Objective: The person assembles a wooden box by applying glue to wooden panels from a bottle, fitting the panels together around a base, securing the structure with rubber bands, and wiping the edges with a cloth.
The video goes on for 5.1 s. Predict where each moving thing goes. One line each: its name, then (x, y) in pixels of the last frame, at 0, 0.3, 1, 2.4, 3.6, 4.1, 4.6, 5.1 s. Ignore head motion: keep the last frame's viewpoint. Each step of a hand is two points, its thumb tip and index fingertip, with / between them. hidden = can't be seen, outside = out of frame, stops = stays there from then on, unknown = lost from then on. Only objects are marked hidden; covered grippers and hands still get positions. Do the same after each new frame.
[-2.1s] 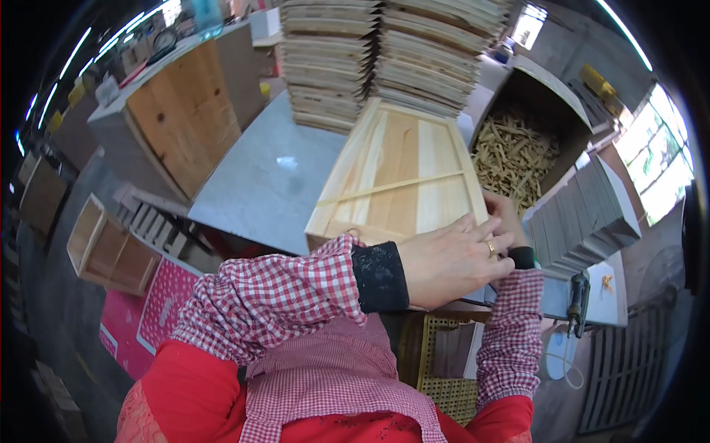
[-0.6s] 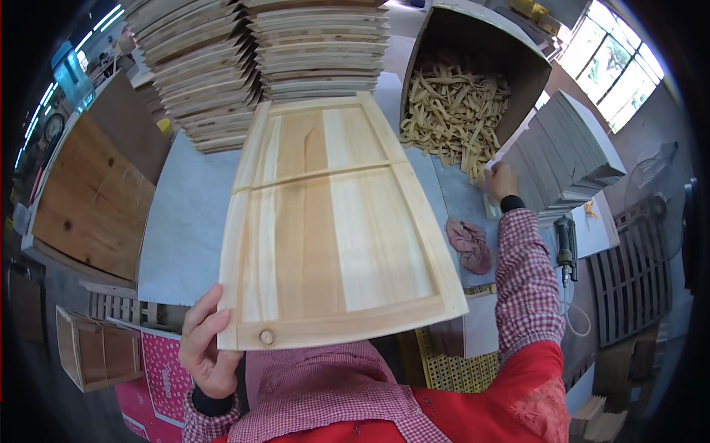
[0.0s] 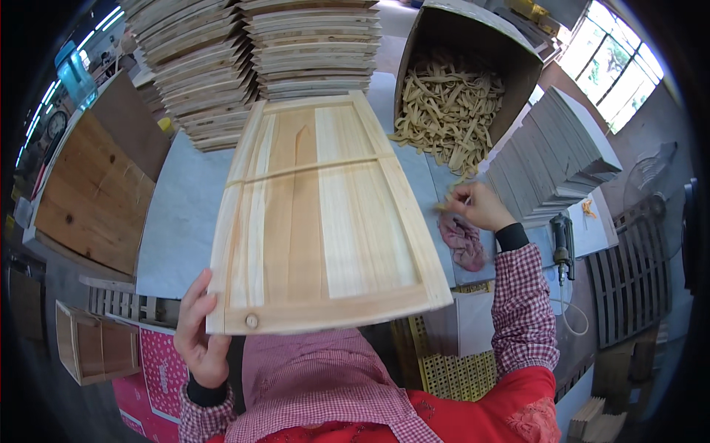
wooden box: (322, 216) (330, 241) (330, 241) (330, 241) (339, 200) (289, 143) (306, 171) (273, 178)
tan rubber band: (311, 167) (304, 175) (304, 175) (304, 175) (327, 154) (290, 190) (300, 259) (296, 261)
tan rubber band: (446, 204) (477, 164) (323, 409) (336, 211) (346, 239) (310, 318) (304, 305) (311, 294)
left hand: (228, 330)/(211, 295) (223, 338)/(182, 276) (273, 422)/(259, 420) (256, 332)/(266, 313) (286, 132)/(280, 146) (201, 90)/(200, 99) (234, 187)/(235, 185) (201, 206)/(206, 200)
right hand: (453, 200)/(457, 201) (481, 162)/(475, 161) (392, 421)/(425, 401) (423, 295)/(427, 295) (377, 114)/(395, 139) (417, 83)/(415, 76) (386, 194)/(404, 153) (367, 208)/(372, 176)

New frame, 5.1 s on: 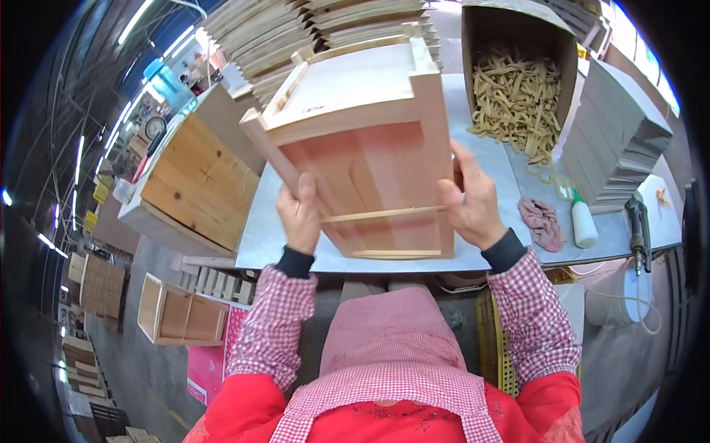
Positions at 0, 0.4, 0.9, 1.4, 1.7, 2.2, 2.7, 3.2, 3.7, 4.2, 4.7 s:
wooden box: (366, 155) (364, 170) (381, 165) (387, 175) (387, 151) (410, 145) (414, 149) (423, 148) (423, 151) (411, 162) (369, 151)
tan rubber band: (383, 214) (376, 218) (385, 213) (370, 217) (374, 209) (407, 192) (405, 179) (422, 179) (426, 183) (398, 190) (359, 210)
tan rubber band: (396, 254) (392, 255) (422, 248) (365, 272) (369, 266) (399, 253) (401, 253) (398, 254) (366, 258) (369, 259) (362, 261)
left hand: (306, 177)/(310, 177) (435, 88)/(435, 47) (438, 85)/(433, 80) (384, 23)/(355, 2) (233, 153)/(244, 150) (351, 167)/(352, 184) (320, 130)/(322, 134) (369, 187)/(364, 191) (349, 273)/(345, 261) (357, 277)/(352, 258) (257, 185)/(245, 168)
right hand: (441, 174)/(445, 150) (447, 164)/(440, 180) (459, 143)/(461, 155) (461, 75)/(455, 63) (447, 56)/(449, 51) (477, 28)/(490, 57) (478, 26)/(492, 54) (492, 21)/(509, 48) (504, 22)/(517, 40) (464, 27)/(478, 41) (438, 49)/(452, 69)

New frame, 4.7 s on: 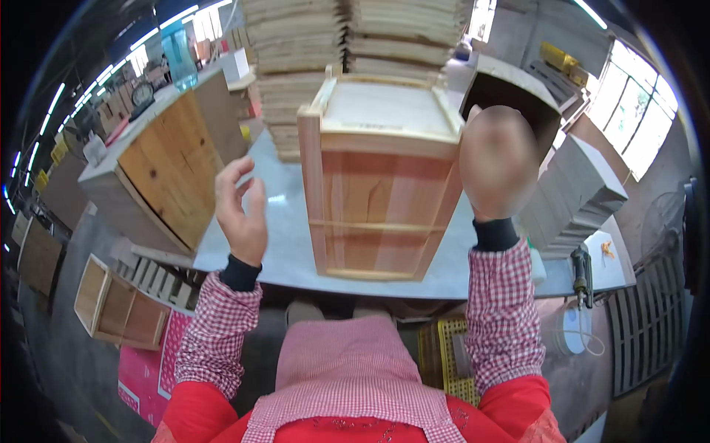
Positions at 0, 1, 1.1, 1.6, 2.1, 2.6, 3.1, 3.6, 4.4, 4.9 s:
wooden box: (379, 177) (380, 128) (381, 164) (376, 154) (380, 123) (378, 123) (379, 139) stops
tan rubber band: (375, 227) hidden hidden hidden hidden hidden hidden hidden hidden (424, 203)
pink cloth: (494, 261) (494, 261) (494, 261) (494, 261) (494, 261) (494, 261) (494, 261) (484, 283) (457, 251) (481, 246)
left hand: (265, 183)/(254, 163) (277, 127)/(290, 136) (284, 124)/(297, 141) (350, 83)/(358, 103) (310, 81)/(326, 99) (275, 101)/(297, 112) (230, 197)/(257, 209) (390, 272)/(404, 297) (430, 232)/(480, 241) (452, 219)/(492, 241)
right hand: (476, 113)/(480, 130) (458, 100)/(458, 114) (453, 106)/(456, 120) (453, 104)/(456, 120) (471, 109)/(463, 124) (471, 105)/(469, 121) (501, 215)/(506, 218) (484, 281)/(489, 278) (463, 265)/(473, 256) (485, 253)/(490, 247)

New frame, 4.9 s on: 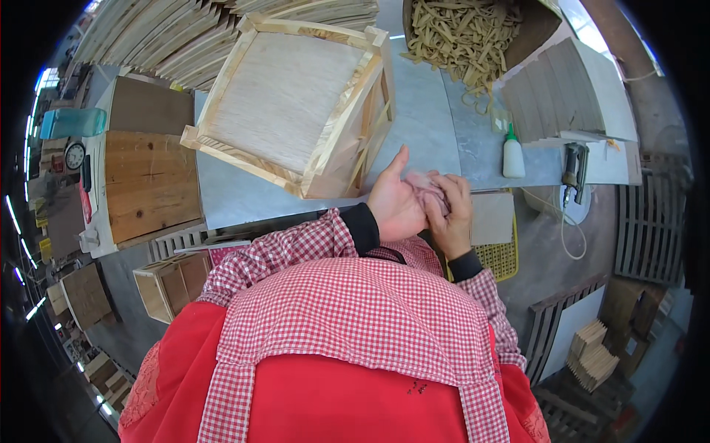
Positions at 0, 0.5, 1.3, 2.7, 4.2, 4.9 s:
wooden box: (294, 105) (294, 105) (290, 119) (280, 128) hidden (202, 165)
pink cloth: (427, 190) (475, 154) hidden (472, 151) stops
left hand: (401, 150)/(448, 167) (366, 226)/(368, 223) (228, 128)/(247, 122) (195, 74)/(224, 73) unknown
right hand: (438, 184)/(445, 175) (497, 137)/(507, 131) (378, 80)/(379, 68) (338, 23)/(340, 34) (481, 72)/(484, 67) (456, 54)/(457, 47)

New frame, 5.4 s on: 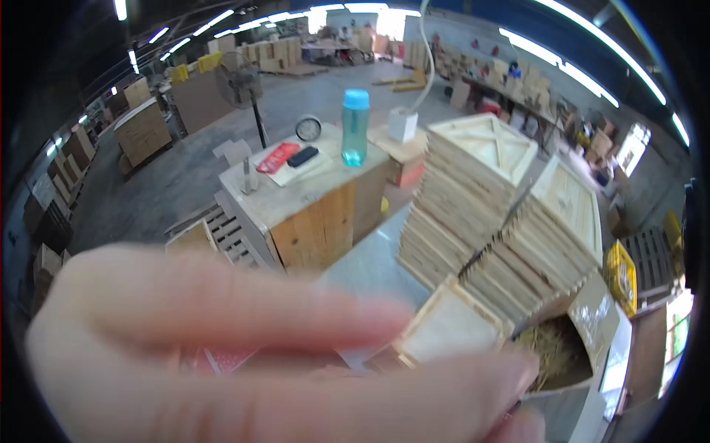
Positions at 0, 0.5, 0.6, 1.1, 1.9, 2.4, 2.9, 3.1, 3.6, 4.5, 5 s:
wooden box: (449, 329) (449, 329) (449, 329) (449, 329) (449, 329) (449, 329) (452, 358) (454, 356) (460, 339) (426, 319) (453, 356)
tan rubber band: (510, 345) (472, 329) (485, 330) (478, 299) (425, 371) (423, 366) (410, 400) (412, 399) (417, 366) (370, 347) (370, 381)
left hand: (423, 329)/(485, 339) (481, 318)/(492, 300) (484, 324)/(482, 327) (421, 263)/(414, 258) (381, 335)/(384, 321) (423, 275)/(432, 257) (430, 316)/(431, 319) (435, 320)/(438, 317) (430, 298)/(430, 304) (370, 309)/(372, 310) (446, 266)/(462, 292)
right hand: (521, 355)/(524, 350) (499, 320)/(501, 310) (502, 331)/(506, 320) (518, 333)/(527, 342) (460, 399)/(474, 399) (450, 407)/(456, 399) (493, 385)/(498, 372) (493, 381)/(500, 366) (492, 354)/(495, 342) (444, 372)/(438, 367) (495, 395)/(495, 378)

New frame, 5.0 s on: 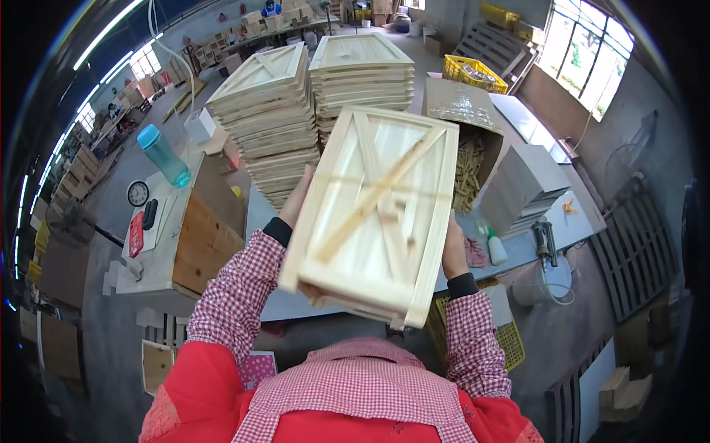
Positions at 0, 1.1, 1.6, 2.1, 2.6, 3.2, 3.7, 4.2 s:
wooden box: (374, 216) (335, 200) (341, 198) (362, 191) (369, 187) (358, 186) (334, 196) (331, 201)
tan rubber band: (383, 187) hidden hidden (405, 210) (405, 204) hidden hidden hidden
pink cloth: (475, 253) (475, 253) (475, 253) (469, 244) (389, 239) (405, 242) (422, 197) (418, 177)
left hand: (307, 171)/(339, 176) (395, 242)/(398, 191) unknown
right hand: (446, 214)/(433, 206) (393, 199)/(384, 212) (392, 208)/(395, 219) (462, 240)/(464, 232) (399, 245)/(390, 238) (414, 249)/(419, 239) (426, 199)/(428, 195) (418, 171)/(417, 169)

